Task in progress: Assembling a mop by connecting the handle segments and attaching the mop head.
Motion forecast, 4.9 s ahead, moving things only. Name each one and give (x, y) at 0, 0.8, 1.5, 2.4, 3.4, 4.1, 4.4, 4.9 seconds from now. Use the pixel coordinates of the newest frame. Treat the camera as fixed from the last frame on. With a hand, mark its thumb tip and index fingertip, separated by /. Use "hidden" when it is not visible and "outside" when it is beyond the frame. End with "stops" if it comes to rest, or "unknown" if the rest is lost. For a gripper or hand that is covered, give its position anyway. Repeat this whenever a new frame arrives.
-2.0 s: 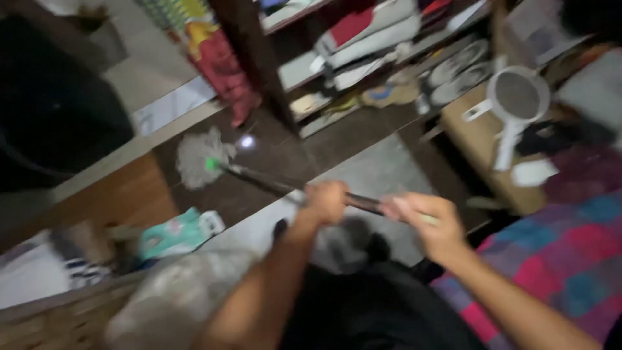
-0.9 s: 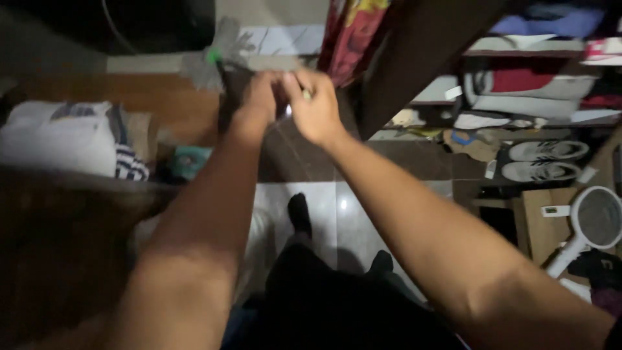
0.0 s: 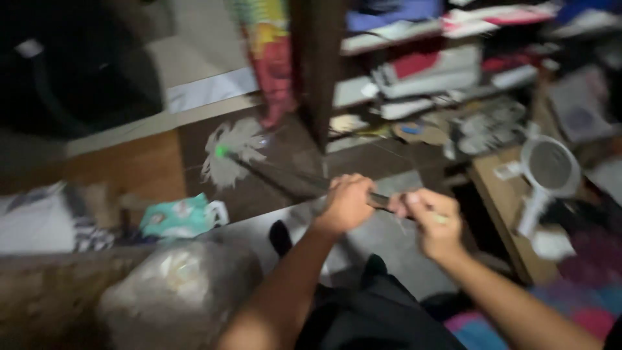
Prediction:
string mop with metal handle and green connector: (277, 172) (293, 183) (179, 147) (333, 170) (165, 129) (122, 128) outside (147, 136)
left hand: (370, 201)/(373, 191) (408, 228)/(402, 220) (268, 166)/(269, 154) (447, 191)/(438, 182) (254, 142)/(248, 137) (199, 140)/(199, 129) (41, 131)/(33, 123) (239, 150)/(234, 140)
right hand: (412, 196)/(403, 213) (430, 219)/(423, 232) (256, 152)/(260, 160) (517, 160)/(507, 185) (260, 111)/(267, 126) (216, 119)/(227, 134) outside/(17, 117) (235, 121)/(238, 135)

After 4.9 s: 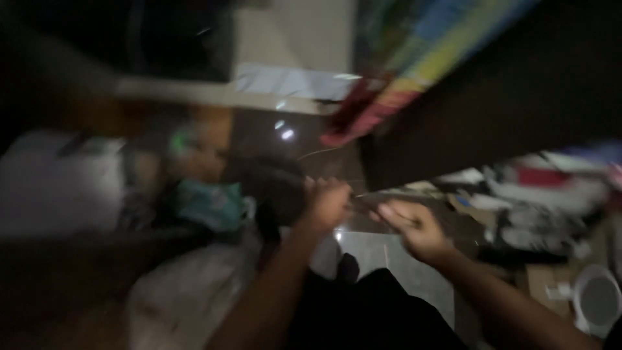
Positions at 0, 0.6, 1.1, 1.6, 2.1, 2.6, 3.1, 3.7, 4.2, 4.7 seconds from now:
string mop with metal handle and green connector: (267, 170) (321, 230) (339, 242) (342, 241) (362, 235) (341, 190) (158, 110) (387, 223) (186, 127) (336, 204)
left hand: (347, 212)/(345, 199) (392, 263)/(396, 249) (432, 285)/(436, 268) (418, 278)/(420, 266) (406, 266)/(404, 255) (417, 230)/(417, 224) (212, 129)/(215, 125) (486, 279)/(479, 270) (236, 161)/(241, 149) (407, 244)/(405, 239)
right hand: (384, 208)/(376, 219) (442, 281)/(430, 291) (499, 307)/(482, 310) (496, 302)/(475, 305) (478, 300)/(463, 295) (490, 241)/(473, 253) (199, 123)/(208, 136) (571, 301)/(544, 307) (245, 158)/(250, 169) (478, 267)/(463, 273)

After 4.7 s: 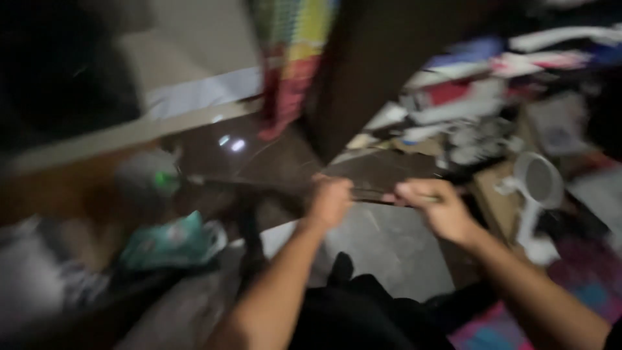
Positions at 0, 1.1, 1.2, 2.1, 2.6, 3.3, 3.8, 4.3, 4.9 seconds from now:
string mop with metal handle and green connector: (267, 188) (244, 128) (288, 160) (128, 48) (286, 159) (102, 15) (241, 134) (204, 102) (175, 71)
left hand: (349, 197)/(347, 193) (294, 175)/(296, 163) (341, 211)/(345, 206) (181, 103)/(184, 87) (351, 229)/(348, 219) (146, 83)/(157, 64) (302, 205)/(303, 195) (268, 160)/(269, 155) (230, 139)/(239, 134)
right hand: (402, 189)/(394, 200) (321, 185)/(311, 181) (392, 229)/(381, 235) (164, 78)/(169, 91) (411, 246)/(394, 242) (119, 68)/(122, 69) (333, 212)/(325, 223) (288, 155)/(280, 160) (239, 136)/(237, 134)

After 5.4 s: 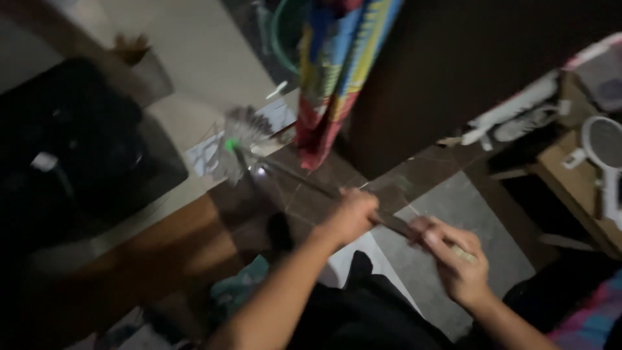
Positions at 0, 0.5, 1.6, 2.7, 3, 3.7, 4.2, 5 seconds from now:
string mop with metal handle and green connector: (306, 183) (212, 126) (284, 135) (312, 175) (333, 185) (280, 160) (328, 180) (83, 39)
left hand: (369, 219)/(369, 216) (259, 163)/(261, 148) (357, 141)/(350, 129) (352, 197)/(354, 194) (391, 208)/(377, 208) (331, 220)/(342, 198) (401, 235)/(398, 228) outside
right hand: (431, 240)/(421, 246) (271, 161)/(269, 171) (414, 90)/(411, 116) (436, 212)/(423, 225) (470, 245)/(453, 257) (366, 213)/(355, 207) (462, 254)/(445, 260) outside

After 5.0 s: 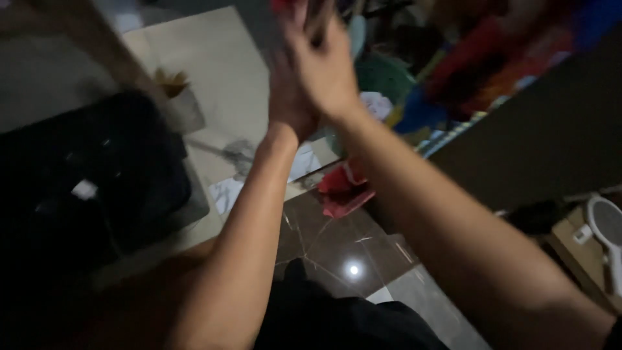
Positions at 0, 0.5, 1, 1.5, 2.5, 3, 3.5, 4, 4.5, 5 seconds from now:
string mop with metal handle and green connector: (272, 122) (248, 46) (273, 166) (365, 199) (332, 160) (276, 124) (284, 119) (338, 165) (269, 94) (387, 201)
left hand: (324, 71)/(304, 41) (274, 30)/(253, 10) (325, 149)/(322, 147) (401, 224)/(386, 225) (384, 221)/(385, 217) (317, 173)/(325, 171) (329, 164)/(330, 169) (373, 230)/(377, 225) (298, 125)/(297, 127) (442, 278)/(441, 276)
right hand: (286, 18)/(298, 14) outside (351, 118)/(351, 116) (532, 273)/(508, 289) (426, 237)/(414, 235) (339, 170)/(331, 173) (348, 162)/(337, 171) (425, 236)/(405, 242) (312, 119)/(309, 136) (515, 309)/(489, 322)

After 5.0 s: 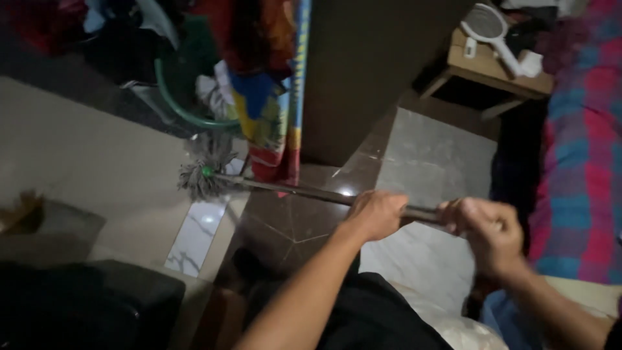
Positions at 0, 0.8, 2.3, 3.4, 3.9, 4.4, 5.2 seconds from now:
string mop with metal handle and green connector: (301, 192) (120, 175) (225, 207) (180, 200) (116, 179) (46, 184) (156, 258)
left hand: (397, 213)/(394, 212) (212, 186)/(220, 188) (313, 232)/(310, 225) (262, 223)/(269, 219) (192, 215)/(196, 213) (142, 217)/(148, 202) (204, 306)/(212, 304)
right hand: (464, 205)/(453, 230) (203, 195)/(210, 213) (365, 218)/(353, 232) (308, 214)/(298, 225) (206, 227)/(204, 229) (100, 238)/(105, 249) outside

